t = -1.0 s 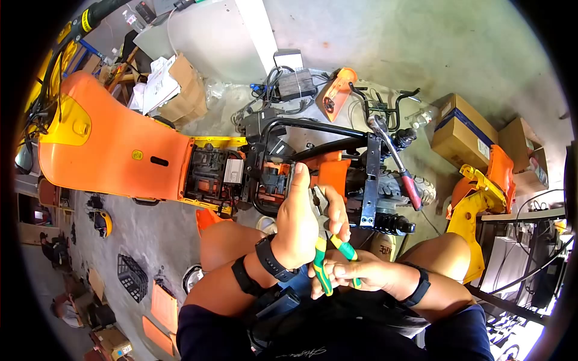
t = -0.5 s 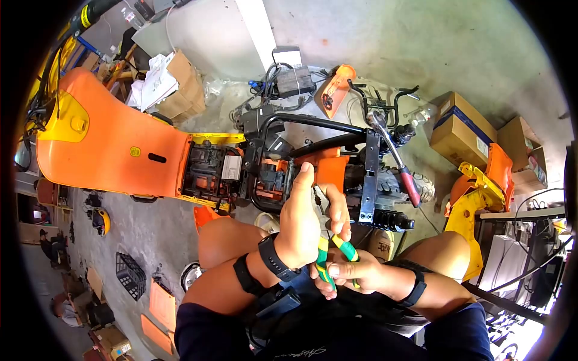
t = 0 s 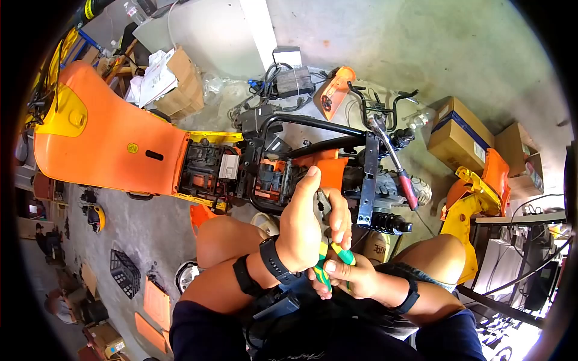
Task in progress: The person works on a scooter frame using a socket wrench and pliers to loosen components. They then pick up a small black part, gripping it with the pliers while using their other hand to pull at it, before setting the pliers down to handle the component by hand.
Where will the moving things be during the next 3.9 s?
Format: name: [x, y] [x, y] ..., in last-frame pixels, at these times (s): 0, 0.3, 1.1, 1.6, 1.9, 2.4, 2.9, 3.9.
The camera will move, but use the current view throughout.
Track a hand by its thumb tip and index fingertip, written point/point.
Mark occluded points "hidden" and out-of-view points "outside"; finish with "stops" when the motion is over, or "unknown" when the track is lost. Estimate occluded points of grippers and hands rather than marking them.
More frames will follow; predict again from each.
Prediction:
pliers with green and yellow handles: [327, 236] [328, 236] [343, 224] [337, 234] [342, 236] [353, 208] [347, 213] [339, 218]
small black part: [321, 205] [321, 201] hidden hidden hidden hidden [337, 170] [330, 178]
left hand: [308, 163]/[327, 224] [306, 159]/[327, 220] [324, 175]/[366, 214] [368, 220]/[356, 250] [372, 231]/[351, 256] [345, 189]/[352, 167] [339, 179]/[346, 163] [335, 180]/[343, 165]
right hand: [327, 261]/[314, 273] [326, 255]/[315, 271] [339, 265]/[324, 270] [335, 269]/[320, 281] [335, 272]/[324, 280] [342, 258]/[329, 254] [339, 256]/[329, 248] [344, 262]/[328, 236]

